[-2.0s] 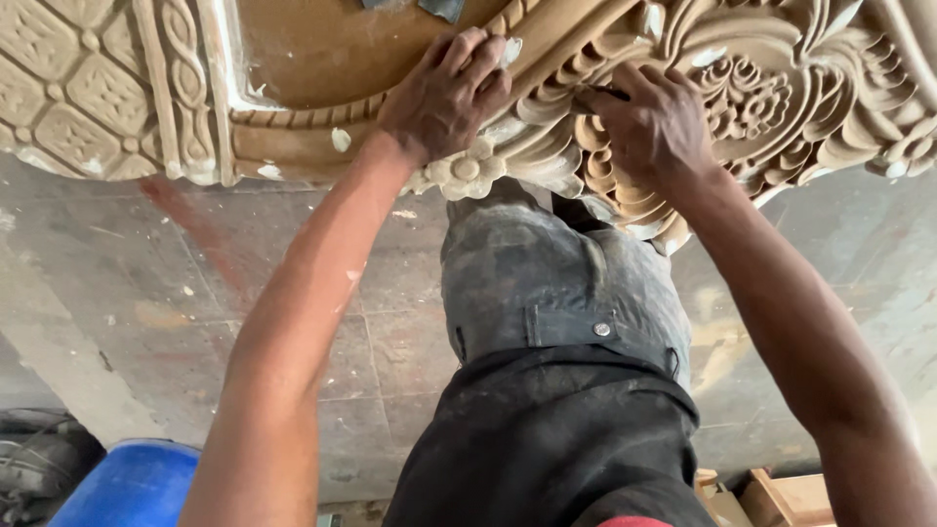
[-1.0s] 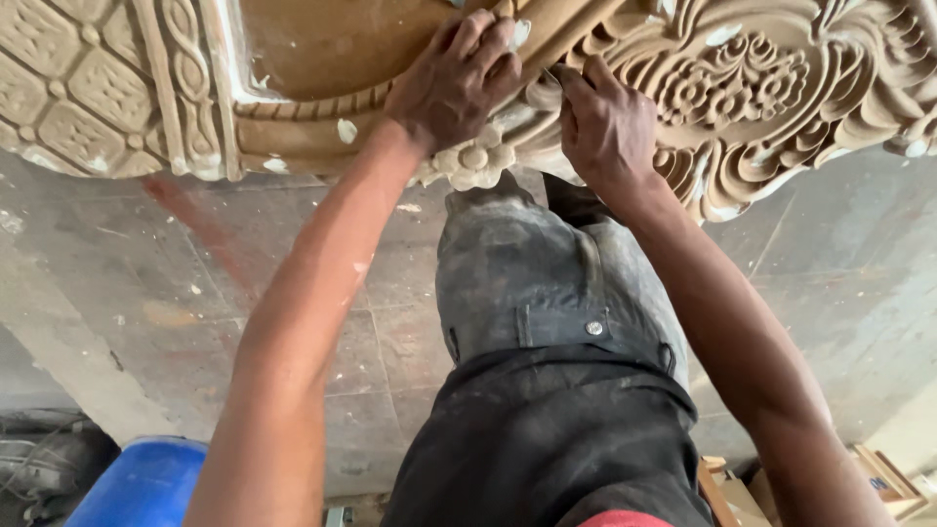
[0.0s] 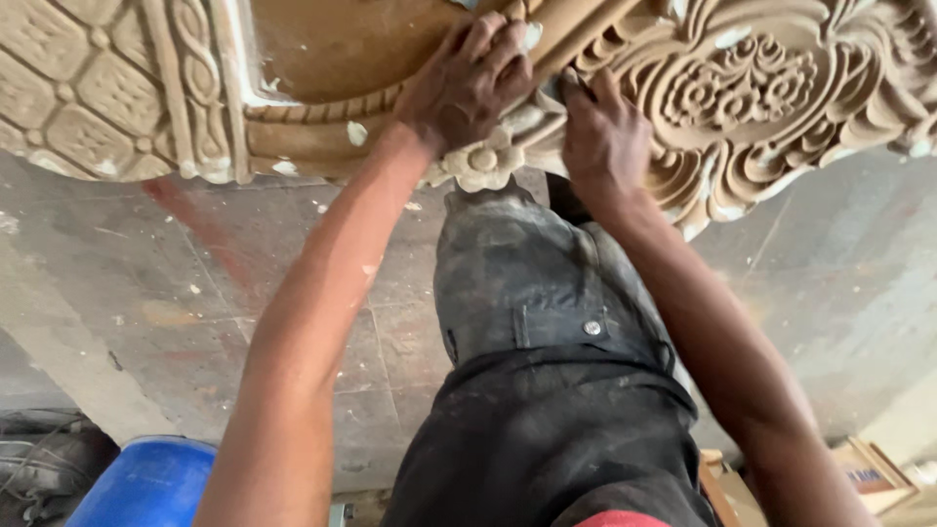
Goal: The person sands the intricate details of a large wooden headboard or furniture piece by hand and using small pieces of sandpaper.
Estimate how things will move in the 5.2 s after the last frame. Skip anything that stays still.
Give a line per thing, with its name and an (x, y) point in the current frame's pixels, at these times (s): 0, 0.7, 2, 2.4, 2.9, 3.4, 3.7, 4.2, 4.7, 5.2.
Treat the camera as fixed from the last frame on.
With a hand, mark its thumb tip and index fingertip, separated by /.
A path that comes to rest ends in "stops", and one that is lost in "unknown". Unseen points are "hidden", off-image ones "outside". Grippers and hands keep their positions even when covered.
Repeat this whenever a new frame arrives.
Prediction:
small folded gray sandpaper piece: (565, 83) (572, 92) (597, 66) (591, 69) (602, 67) (603, 83) (593, 71) (623, 59) (609, 54) (631, 73)
right hand: (570, 89)/(564, 76) (585, 96)/(574, 81) (616, 70)/(602, 61) (609, 77)/(588, 58) (626, 81)/(610, 72) (615, 95)/(601, 76) (618, 85)/(601, 70) (638, 65)/(626, 65) (627, 55)/(617, 59) (626, 78)/(623, 67)

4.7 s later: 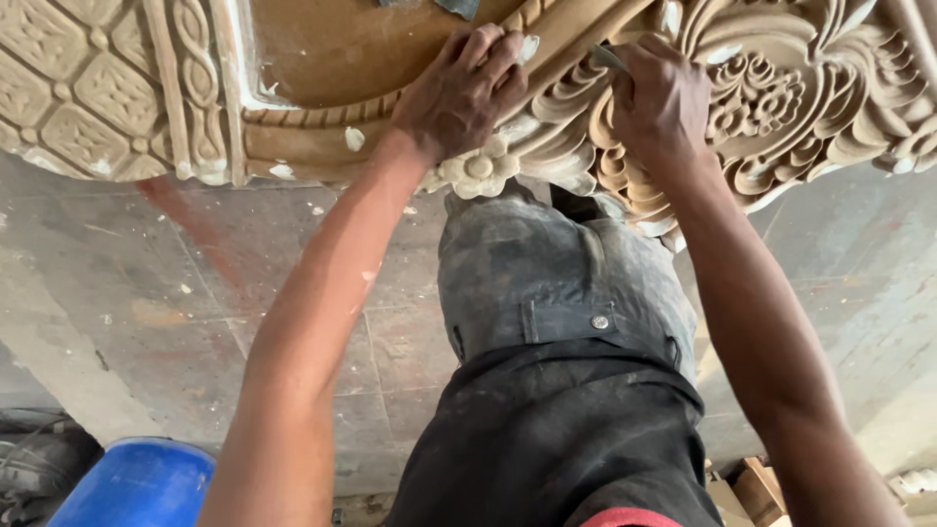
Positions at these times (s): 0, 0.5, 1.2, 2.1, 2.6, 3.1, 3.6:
small folded gray sandpaper piece: (606, 57) (628, 77) (596, 59) (592, 111) (621, 123) (585, 101) (575, 95)
left hand: (492, 88)/(517, 61) (499, 86)/(519, 59) (506, 82)/(517, 53) (497, 81)/(515, 53) (493, 82)/(512, 51) (510, 81)/(525, 43) (523, 86)/(523, 42)
right hand: (624, 59)/(614, 62) (623, 82)/(620, 70) (612, 77)/(598, 41) (612, 113)/(597, 85) (597, 136)/(619, 126) (569, 86)/(583, 92) (570, 76)/(590, 89)

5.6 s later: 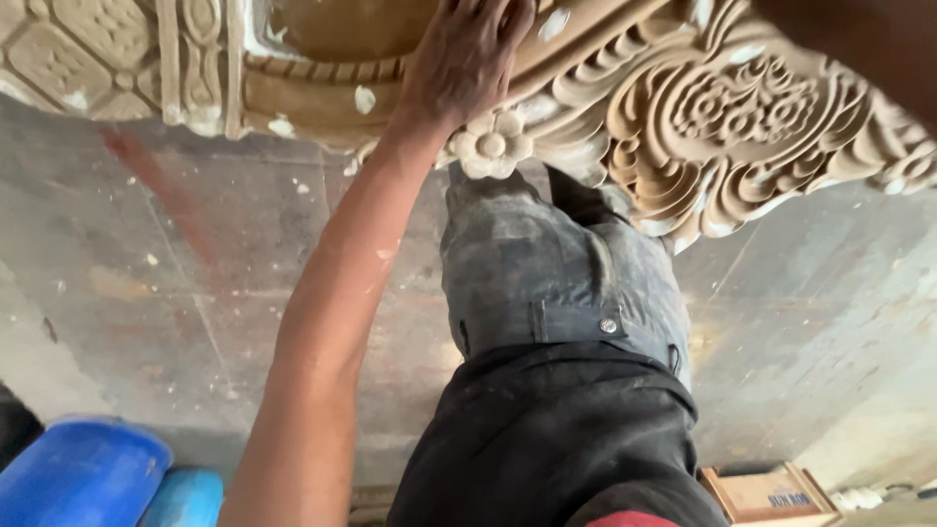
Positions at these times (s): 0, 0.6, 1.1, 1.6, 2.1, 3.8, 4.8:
small folded gray sandpaper piece: hidden hidden (622, 91) (597, 94) (613, 84) hidden (624, 64)
left hand: (509, 46)/(519, 1) (507, 59)/(516, 13) (516, 60)/(533, 23) (506, 55)/(529, 16) (507, 55)/(526, 19) (503, 70)/(519, 24) (511, 65)/(531, 44)
right hand: (628, 60)/(637, 63) (610, 101)/(580, 74) (609, 82)/(622, 82) (595, 76)/(606, 90) (613, 63)/(626, 74) unknown

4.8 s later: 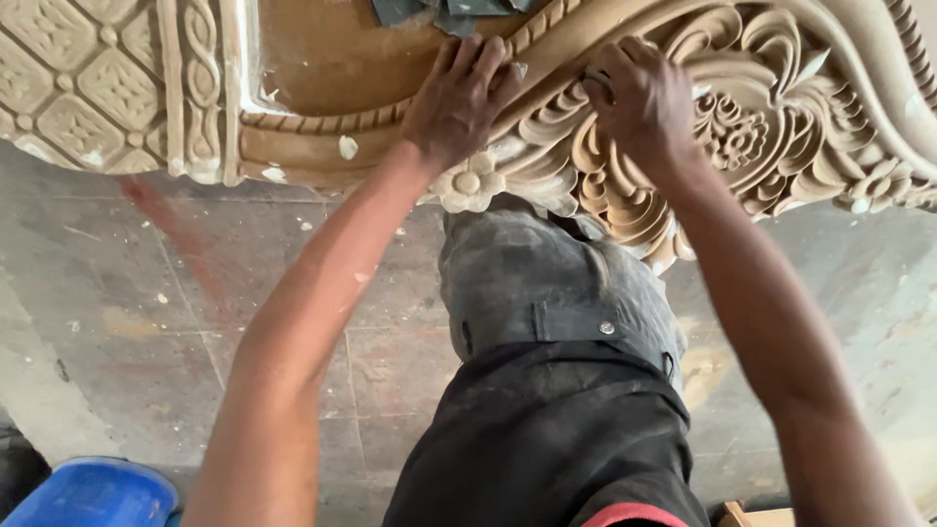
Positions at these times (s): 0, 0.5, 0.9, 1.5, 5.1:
small folded gray sandpaper piece: (599, 81) (599, 85) (601, 82) (613, 85) (576, 65)
left hand: (491, 89)/(509, 68) (498, 98)/(515, 62) (504, 95)/(525, 56) (498, 90)/(512, 61) (568, 88)/(573, 86)
right hand: (592, 77)/(607, 70) (595, 76)/(611, 75) (592, 78)/(610, 67) (628, 76)/(631, 83) unknown

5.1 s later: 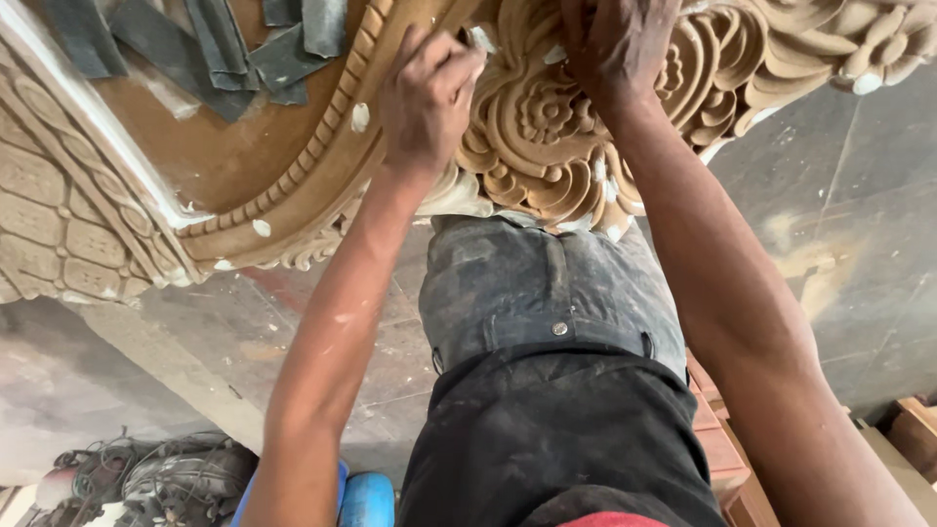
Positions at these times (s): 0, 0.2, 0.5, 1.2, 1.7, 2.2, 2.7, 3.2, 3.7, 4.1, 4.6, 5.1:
small folded gray sandpaper piece: (468, 40) (453, 67) (445, 69) (424, 76) (527, 105) (527, 136) (533, 138) (546, 78) (551, 45) (525, 51) (528, 54) (555, 39)
left hand: (472, 67)/(474, 63) (468, 74)/(475, 68) (473, 57)/(484, 59) (425, 63)/(410, 29) (480, 115)/(466, 100) (497, 124)/(494, 111) (518, 145)/(512, 93) (485, 79)/(482, 70) (450, 45)/(458, 14) (454, 34)/(459, 1) (442, 41)/(450, 7) (450, 47)/(459, 18)

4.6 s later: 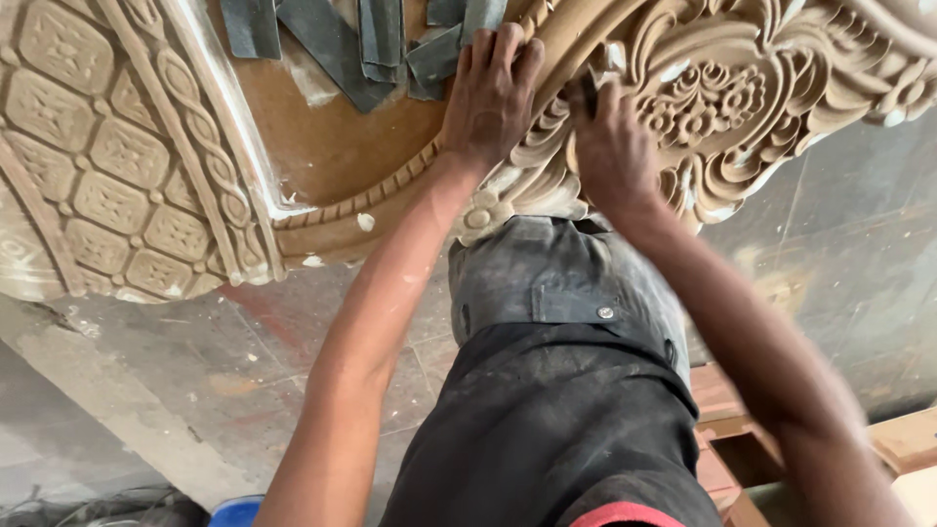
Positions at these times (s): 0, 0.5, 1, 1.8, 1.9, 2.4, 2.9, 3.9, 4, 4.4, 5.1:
small folded gray sandpaper piece: (589, 91) (616, 80) (592, 97) (601, 91) (579, 106) (659, 75) (586, 65) (559, 93) (540, 59) hidden hidden
left hand: (519, 71)/(532, 41) (525, 77)/(538, 52) (531, 70)/(538, 48) (531, 70)/(539, 43) (532, 67)/(540, 38) (530, 65)/(537, 41) (528, 62)/(534, 36) (571, 85)/(581, 60) (559, 73)/(553, 46) (513, 67)/(510, 59) (467, 64)/(464, 67)
right hand: (590, 116)/(580, 73) (605, 118)/(601, 69) (598, 130)/(588, 81) (597, 121)/(594, 74) (582, 131)/(569, 88) (644, 90)/(630, 66) (566, 94)/(577, 59) (584, 100)/(566, 78) (589, 87)/(586, 64) (604, 24)/outside (573, 55)/(590, 8)

